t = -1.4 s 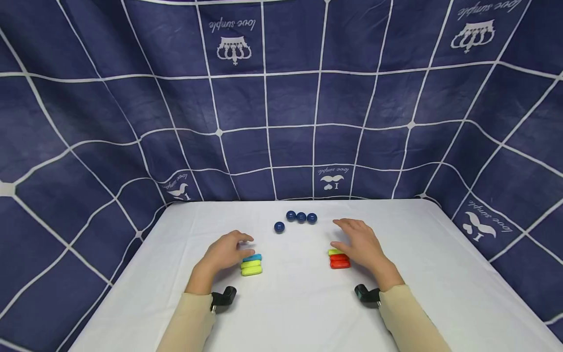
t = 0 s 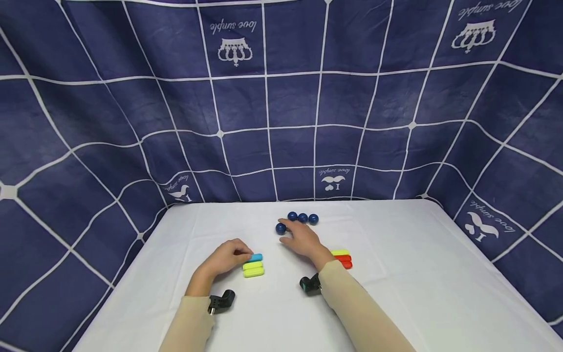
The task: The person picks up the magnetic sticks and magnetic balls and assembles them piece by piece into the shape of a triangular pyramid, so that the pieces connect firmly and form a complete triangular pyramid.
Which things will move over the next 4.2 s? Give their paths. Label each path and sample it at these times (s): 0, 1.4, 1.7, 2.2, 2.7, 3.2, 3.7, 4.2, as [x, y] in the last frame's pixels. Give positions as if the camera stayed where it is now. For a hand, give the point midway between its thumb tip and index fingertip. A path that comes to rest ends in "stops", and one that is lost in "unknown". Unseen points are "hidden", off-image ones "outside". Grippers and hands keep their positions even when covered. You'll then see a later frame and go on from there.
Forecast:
light blue magnetic stick: [253, 257] [252, 255] [252, 252] [259, 241] [281, 235] [289, 241] stops
dark blue magnetic ball: [281, 229] [303, 235] [308, 236] [309, 236] [308, 238] [309, 237] [303, 239] [304, 240]
left hand: [247, 259] [245, 258] [245, 255] [253, 245] [274, 238] [283, 243] stops
right hand: [276, 232] [299, 237] [304, 237] [305, 238] [305, 241] [306, 240] [301, 242] [301, 242]

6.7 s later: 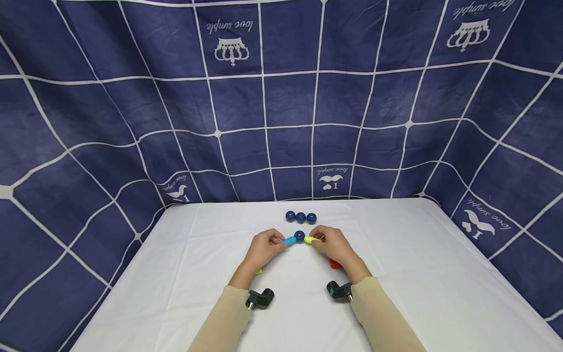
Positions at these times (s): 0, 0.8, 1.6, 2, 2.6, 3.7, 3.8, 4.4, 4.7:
light blue magnetic stick: [288, 242] [289, 244] [293, 257] stops
dark blue magnetic ball: [299, 236] [297, 235] [291, 243] [288, 245] stops
yellow magnetic stick: [313, 241] [309, 241] [306, 244] [302, 244] [300, 240] stops
dark blue magnetic ball: [311, 218] [311, 218] [311, 218] [311, 218] [311, 218] [311, 219] [312, 221] [313, 228] [314, 230]
right hand: [309, 242] [302, 243] [300, 246] [298, 245] [313, 235] [309, 223] [310, 223] [311, 229] [311, 230]

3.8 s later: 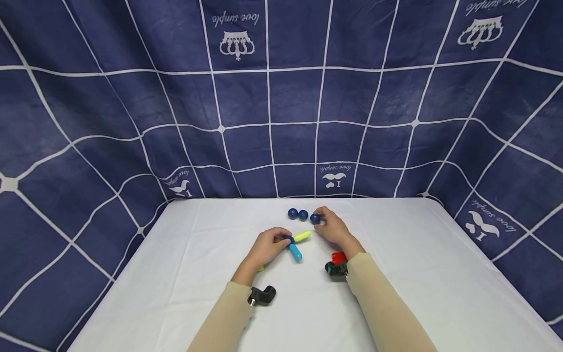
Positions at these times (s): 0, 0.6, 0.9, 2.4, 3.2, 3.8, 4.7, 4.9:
dark blue magnetic ball: [315, 219] [316, 226] [317, 228] [315, 234] stops
right hand: [313, 222] [314, 227] [314, 229] [314, 234] [314, 234] [309, 221] [300, 217] [302, 218]

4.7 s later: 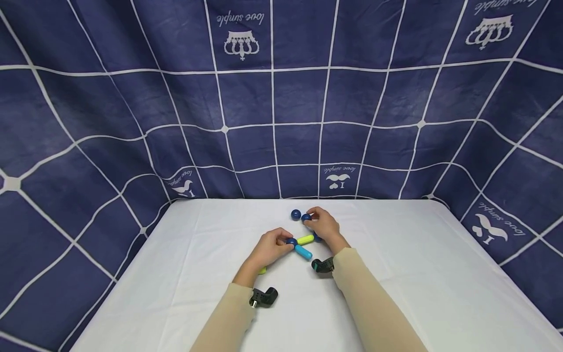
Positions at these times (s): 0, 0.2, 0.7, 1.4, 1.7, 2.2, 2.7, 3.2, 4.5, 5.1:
dark blue magnetic ball: [306, 219] [307, 219] [310, 217] [319, 230] [320, 248] [320, 259] stops
right hand: [303, 218] [305, 219] [307, 216] [316, 232] [315, 248] [316, 262] [315, 263] [316, 262] [337, 255] [339, 258]

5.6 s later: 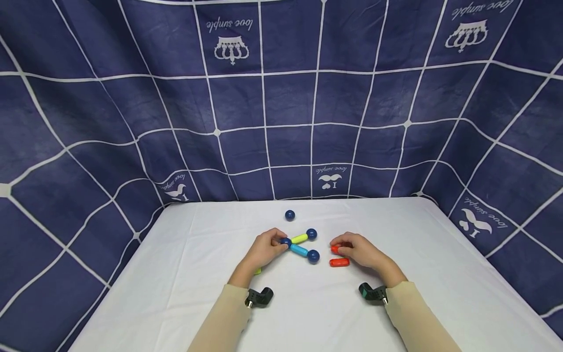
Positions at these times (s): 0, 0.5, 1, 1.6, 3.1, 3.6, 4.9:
red magnetic stick: [340, 249] [336, 246] [326, 239] [318, 239] [312, 245] stops
right hand: [333, 251] [329, 245] [321, 235] [313, 235] [310, 243] [311, 241] [328, 264]

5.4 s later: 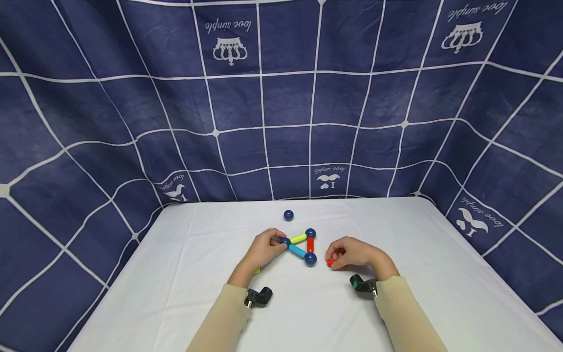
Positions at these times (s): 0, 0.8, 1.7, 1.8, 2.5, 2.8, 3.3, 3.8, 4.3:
dark blue magnetic ball: [311, 234] [313, 236] [314, 240] stops
dark blue magnetic ball: [311, 259] [308, 261] [305, 265] [304, 265] [304, 265] [304, 265] [303, 266] [299, 265] [293, 261]
red magnetic stick: [334, 261] [329, 247] [319, 232] stops
left hand: [283, 244] [283, 243] [284, 243] [284, 243] [283, 243] [284, 243] [283, 242] [275, 232] [268, 240]
right hand: [329, 268] [323, 245] [316, 229] [315, 230] [312, 234] [313, 234] [311, 241] [313, 243] [314, 245]

